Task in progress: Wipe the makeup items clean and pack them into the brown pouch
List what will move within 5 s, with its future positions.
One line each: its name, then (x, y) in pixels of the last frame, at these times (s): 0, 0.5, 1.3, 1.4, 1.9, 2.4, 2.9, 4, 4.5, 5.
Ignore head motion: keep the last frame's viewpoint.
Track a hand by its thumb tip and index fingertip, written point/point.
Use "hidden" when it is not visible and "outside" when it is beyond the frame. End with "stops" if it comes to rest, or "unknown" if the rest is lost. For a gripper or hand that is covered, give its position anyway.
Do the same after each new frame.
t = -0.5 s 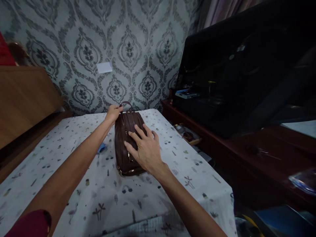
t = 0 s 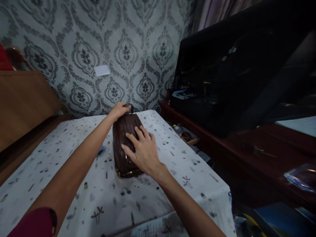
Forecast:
left hand: (130, 110)/(128, 109) (133, 110)/(129, 111) (124, 114)/(117, 116) (123, 115)/(118, 116) (120, 119)/(122, 117) (118, 117)/(119, 116) (119, 114)/(117, 120) (133, 113)/(127, 116) (124, 118)/(121, 115) (121, 116)/(116, 120)
right hand: (122, 144)/(126, 135) (121, 145)/(126, 134) (124, 145)/(126, 134) (123, 146)/(127, 133) (121, 151)/(125, 136) (122, 153)/(124, 138) (122, 152)/(124, 137) (124, 160)/(130, 140) (125, 157)/(130, 140) (125, 156)/(127, 140)

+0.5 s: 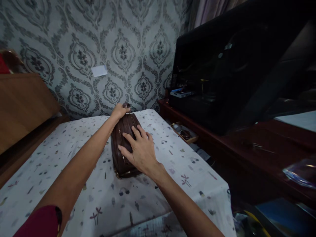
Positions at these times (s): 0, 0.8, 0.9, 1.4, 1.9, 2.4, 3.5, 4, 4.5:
left hand: (131, 110)/(126, 111) (121, 114)/(115, 116) (121, 115)/(115, 117) (117, 119)/(119, 117) (115, 117)/(116, 116) (116, 114)/(114, 120) (130, 113)/(124, 116) (121, 118)/(118, 115) (118, 116)/(113, 120)
right hand: (118, 145)/(123, 134) (121, 146)/(123, 134) (119, 146)/(124, 133) (118, 151)/(122, 136) (120, 153)/(121, 138) (120, 152)/(121, 137) (122, 161)/(127, 140) (122, 157)/(127, 140) (122, 156)/(124, 140)

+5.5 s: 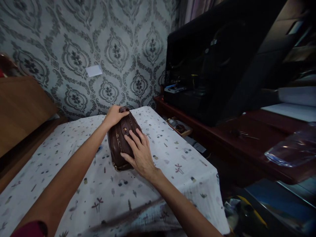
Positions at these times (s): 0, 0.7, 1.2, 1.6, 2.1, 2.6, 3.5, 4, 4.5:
left hand: (128, 113)/(122, 116) (117, 117)/(114, 118) (115, 118)/(114, 120) (115, 117)/(113, 119) (120, 122)/(120, 122) (130, 116)/(126, 117) (117, 125)/(114, 128) (118, 130)/(116, 134) (132, 129)/(134, 126)
right hand: (121, 153)/(124, 137) (125, 155)/(124, 139) (124, 154)/(124, 139) (124, 156)/(124, 139) (128, 154)/(133, 134) (133, 148)/(144, 131) (124, 151)/(144, 130) (123, 150)/(144, 130) (134, 147)/(143, 131)

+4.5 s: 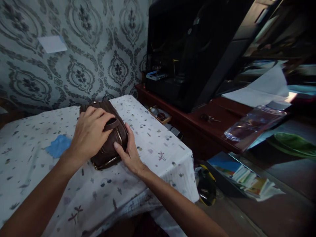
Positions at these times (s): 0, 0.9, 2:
left hand: (111, 123)/(114, 119) (95, 125)/(98, 124) (111, 119)/(109, 126)

